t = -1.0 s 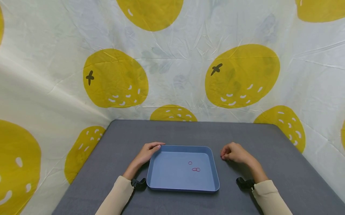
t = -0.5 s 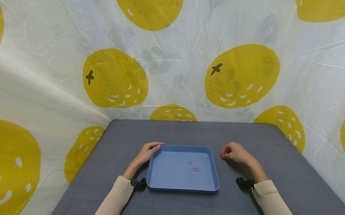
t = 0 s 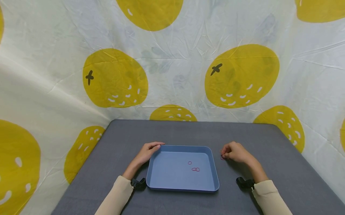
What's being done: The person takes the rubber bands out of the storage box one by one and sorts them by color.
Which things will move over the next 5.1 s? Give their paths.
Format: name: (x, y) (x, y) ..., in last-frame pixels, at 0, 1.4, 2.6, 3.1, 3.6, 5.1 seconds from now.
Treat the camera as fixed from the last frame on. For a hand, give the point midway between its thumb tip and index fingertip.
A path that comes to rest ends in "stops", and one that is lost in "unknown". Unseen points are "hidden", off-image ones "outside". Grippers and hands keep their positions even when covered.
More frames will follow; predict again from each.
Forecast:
right hand: (227, 158) (223, 152) (199, 149) (191, 153) (193, 159) (195, 160)

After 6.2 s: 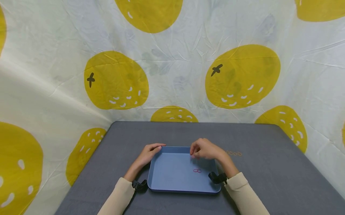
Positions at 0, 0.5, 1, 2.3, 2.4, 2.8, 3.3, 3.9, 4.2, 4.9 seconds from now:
red rubber band: (192, 157) (193, 156) (200, 155) (218, 158) (220, 157) (226, 156) (230, 159) stops
right hand: (197, 157) (198, 156) (204, 156) (223, 158) (225, 158) (232, 157) (235, 160) stops

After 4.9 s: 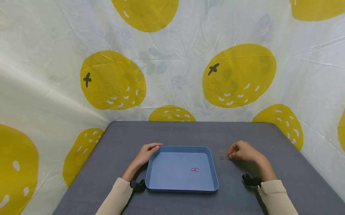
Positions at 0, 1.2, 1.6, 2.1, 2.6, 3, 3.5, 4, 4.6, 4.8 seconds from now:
red rubber band: (194, 170) (194, 170) (194, 170) (194, 170) (194, 170) (194, 170) (193, 169) (192, 169) (190, 165) (190, 162)
right hand: (234, 158) (224, 151) (217, 152) (203, 152) (195, 155) (194, 162) (196, 169) (196, 169) (193, 164) (194, 163)

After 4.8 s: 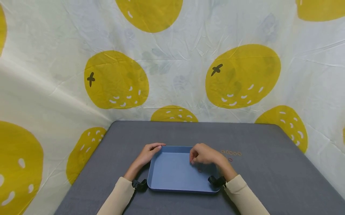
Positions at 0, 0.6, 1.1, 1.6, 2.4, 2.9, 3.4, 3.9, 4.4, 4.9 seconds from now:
red rubber band: (192, 163) (194, 159) (199, 155) (209, 153) (224, 158) (231, 158) (236, 159) stops
right hand: (196, 163) (198, 159) (202, 156) (212, 153) (228, 158) (236, 159) (240, 159) stops

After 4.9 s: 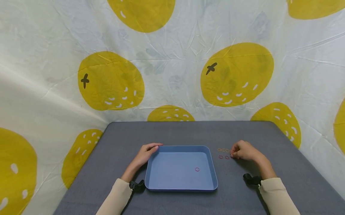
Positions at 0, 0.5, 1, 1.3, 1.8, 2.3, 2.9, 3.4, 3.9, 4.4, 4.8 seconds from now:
right hand: (236, 157) (237, 156) (236, 155) (229, 153) (220, 153) (201, 151) (195, 159) (196, 163) (196, 164) (198, 167) (200, 169)

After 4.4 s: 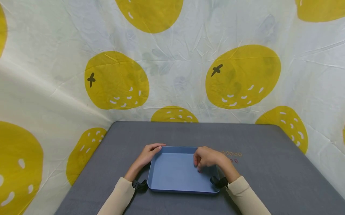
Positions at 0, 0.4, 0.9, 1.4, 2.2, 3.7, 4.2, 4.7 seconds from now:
red rubber band: (200, 171) (200, 171) (201, 171) (197, 167) (194, 164) (218, 151) (234, 153) (240, 158)
right hand: (201, 169) (204, 171) (204, 172) (202, 167) (199, 163) (223, 152) (239, 154) (246, 159)

